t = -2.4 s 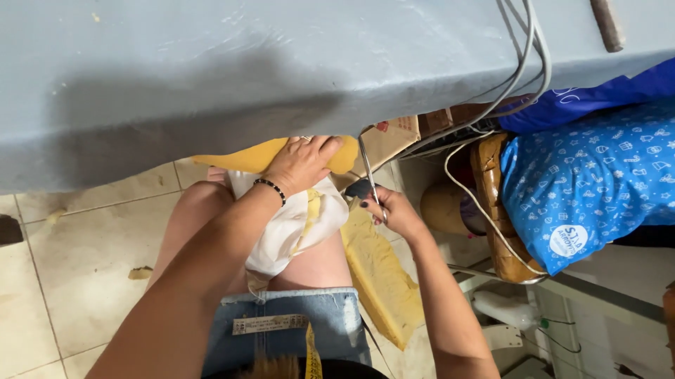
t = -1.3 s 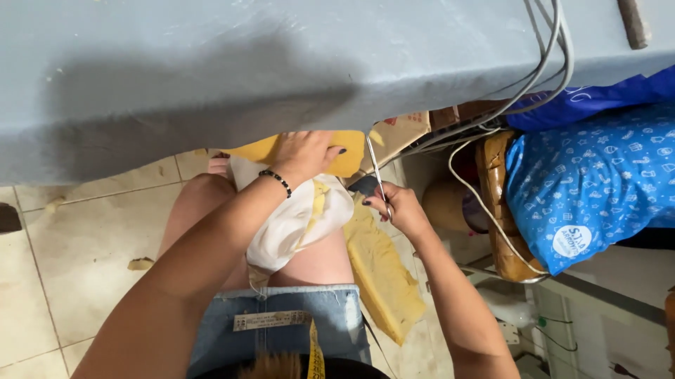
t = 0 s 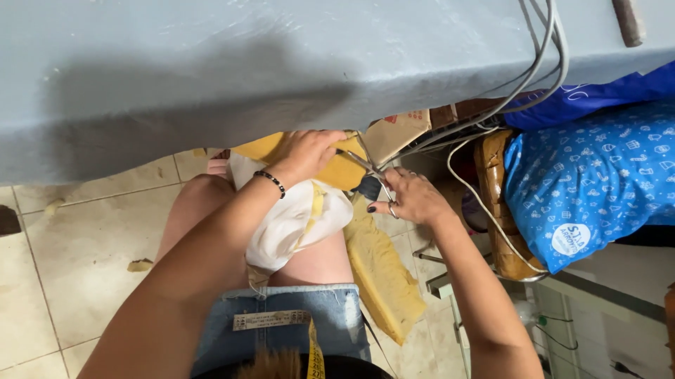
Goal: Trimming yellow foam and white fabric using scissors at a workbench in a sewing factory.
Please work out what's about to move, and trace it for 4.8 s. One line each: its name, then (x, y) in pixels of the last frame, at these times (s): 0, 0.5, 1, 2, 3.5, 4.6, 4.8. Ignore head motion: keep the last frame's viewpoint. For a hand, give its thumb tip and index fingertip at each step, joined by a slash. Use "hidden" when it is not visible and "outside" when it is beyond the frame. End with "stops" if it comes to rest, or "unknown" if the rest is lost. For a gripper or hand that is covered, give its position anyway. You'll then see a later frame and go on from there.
metal scissors: (377, 173) (367, 173) (384, 194) (381, 197) (355, 175) (352, 171) (358, 170)
yellow foam sheet: (295, 151) (294, 151) (295, 151) (295, 150) (274, 148) (264, 152) (264, 150)
left hand: (333, 149)/(344, 138) (338, 153)/(334, 152) (332, 151)/(343, 138) (333, 194)/(354, 137) (333, 166)/(334, 135) (340, 157)/(336, 139) (330, 156)/(331, 142)
right hand: (367, 208)/(386, 188) (359, 201)/(375, 191) (370, 219)/(383, 203) (367, 218)/(375, 211) (340, 194)/(351, 199) (334, 178)/(342, 185) (342, 182)/(346, 188)

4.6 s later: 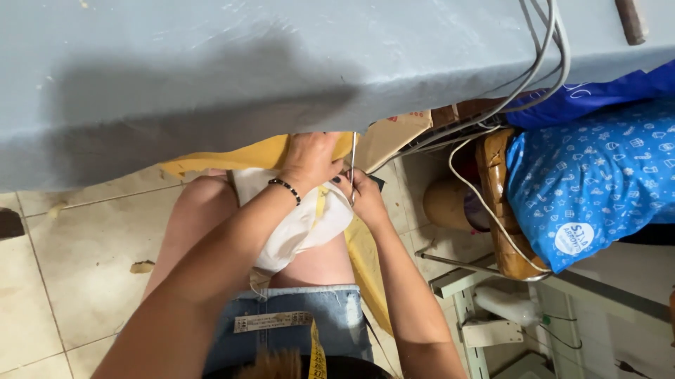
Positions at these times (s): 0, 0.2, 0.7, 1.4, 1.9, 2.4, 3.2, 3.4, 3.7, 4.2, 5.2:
metal scissors: (352, 171) (359, 170) (351, 170) (369, 186) (359, 176) (367, 186) (373, 183) (369, 190) (357, 177) (372, 181) (366, 172)
left hand: (341, 157)/(336, 139) (330, 156)/(332, 142) (333, 158)/(328, 143) (328, 163)/(336, 135) (328, 164)/(339, 138) (326, 165)/(337, 141) (328, 165)/(336, 140) (330, 164)/(335, 138) (331, 165)/(333, 141) (334, 163)/(336, 139) (326, 146)/(341, 133)
right hand: (335, 178)/(343, 185) (343, 182)/(346, 188) (339, 178)/(338, 181) (354, 203)/(358, 203) (345, 194)/(354, 199) (358, 208)/(363, 203) (361, 202)/(367, 207) (355, 209)/(360, 206) (346, 197)/(352, 202) (362, 201)/(364, 205) (353, 182)/(354, 187)

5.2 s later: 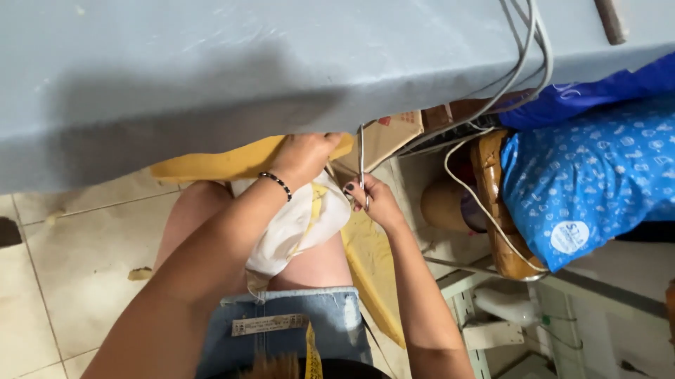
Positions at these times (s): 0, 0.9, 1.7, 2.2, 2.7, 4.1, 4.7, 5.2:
metal scissors: (362, 172) (360, 177) (349, 177) (363, 182) (351, 176) (363, 182) (355, 177) (365, 184)
left hand: (321, 147)/(336, 134) (325, 160)/(326, 141) (328, 160)/(325, 140) (325, 166)/(324, 137) (325, 169)/(329, 141) (325, 171)/(332, 144) (325, 173)/(328, 144) (319, 174)/(333, 149)
right hand: (348, 182)/(350, 187) (346, 193)/(352, 199) (334, 191)/(340, 196) (348, 202)/(351, 201) (339, 195)/(345, 201) (351, 206)/(357, 205) (344, 200)/(354, 202) (357, 213)/(369, 202)

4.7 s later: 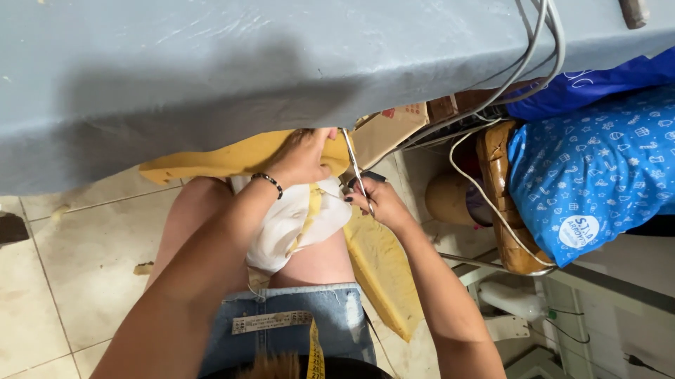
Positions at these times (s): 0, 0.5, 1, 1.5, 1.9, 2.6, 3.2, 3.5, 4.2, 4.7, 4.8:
metal scissors: (358, 174) (367, 180) (362, 174) (366, 184) (356, 175) (362, 179) (354, 177) (367, 183) (369, 173) (365, 185) (362, 180)
left hand: (327, 169)/(330, 140) (321, 170)/(335, 145) (321, 169)/(327, 145) (321, 169)/(326, 142) (323, 163)/(327, 138) (324, 163)/(327, 139) (324, 165)/(327, 141) (323, 175)/(338, 137) (333, 163)/(329, 139) (330, 153)/(338, 148) (329, 155)/(334, 150)
right hand: (346, 197)/(357, 199) (359, 210)/(371, 199) (354, 197)/(368, 195) (360, 209)/(367, 200) (348, 200)/(360, 197) (354, 208)/(367, 197) (348, 201)/(359, 203) (359, 207)/(365, 208) (353, 199)/(359, 188) (353, 209)/(360, 197) (351, 207)/(361, 195)

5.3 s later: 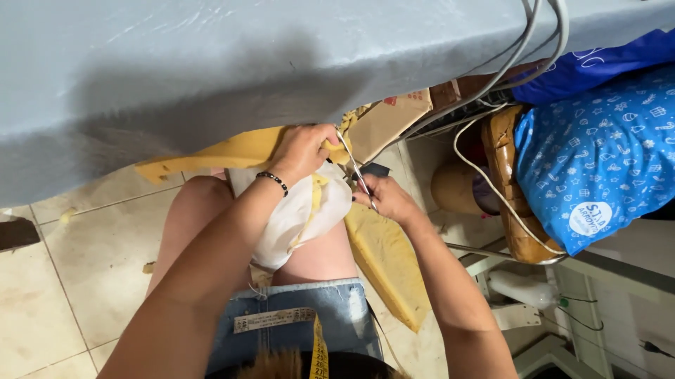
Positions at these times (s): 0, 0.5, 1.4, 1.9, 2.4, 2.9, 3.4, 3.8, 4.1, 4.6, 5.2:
metal scissors: (356, 171) (374, 178) (358, 164) (350, 164) (352, 166) (348, 176) (344, 169) (342, 168) (345, 171) (347, 169) (377, 195)
yellow foam sheet: (250, 148) (249, 150) (249, 151) (242, 153) (243, 153) (244, 151) (244, 153) (245, 152) (245, 152) (244, 153) (209, 154)
left hand: (326, 149)/(333, 141) (327, 149)/(331, 140) (329, 138)/(329, 131) (330, 145)/(327, 133) (330, 140)/(324, 130) (330, 139)/(324, 131) (329, 136)/(325, 132) (329, 143)/(326, 133) (329, 146)/(325, 136) (327, 142)/(324, 135) (281, 133)/(281, 128)
right hand: (351, 197)/(364, 195) (363, 201)/(372, 199) (346, 189)/(356, 191) (351, 197)/(361, 175) (344, 194)/(356, 195) (333, 196)/(344, 188) (327, 189)/(339, 193) (324, 182)/(337, 183) (329, 188)/(339, 196) (334, 185)/(344, 190) (358, 213)/(360, 210)

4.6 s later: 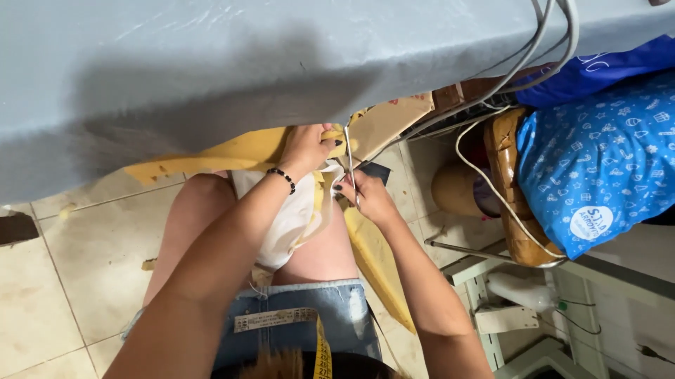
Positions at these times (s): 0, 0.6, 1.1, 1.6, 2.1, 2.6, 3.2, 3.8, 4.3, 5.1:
metal scissors: (351, 168) (380, 194) (382, 220) (381, 240) (252, 251) (243, 269) (257, 280) (371, 211) (398, 163) (392, 165)
yellow foam sheet: (248, 151) (214, 151) (220, 166) outside outside outside outside (257, 154) (339, 138) (318, 145)
white fabric pouch: (293, 215) (293, 215) (293, 215) (293, 215) (270, 198) (277, 194) (280, 195) (265, 233) stops
left hand: (331, 141)/(328, 133) (287, 131)/(286, 126) (309, 201)/(311, 204) (45, 367)/(61, 368) outside outside outside (340, 177)/(336, 180) (379, 167)/(395, 137) (346, 164)/(365, 145)
right hand: (338, 184)/(348, 189) (362, 212)/(363, 209) (348, 248)/(360, 224) (344, 263)/(357, 250) (241, 295)/(267, 255) (260, 306)/(269, 291) (264, 320)/(267, 296) (345, 238)/(348, 216) (379, 156)/(382, 158) (375, 177)/(375, 172)

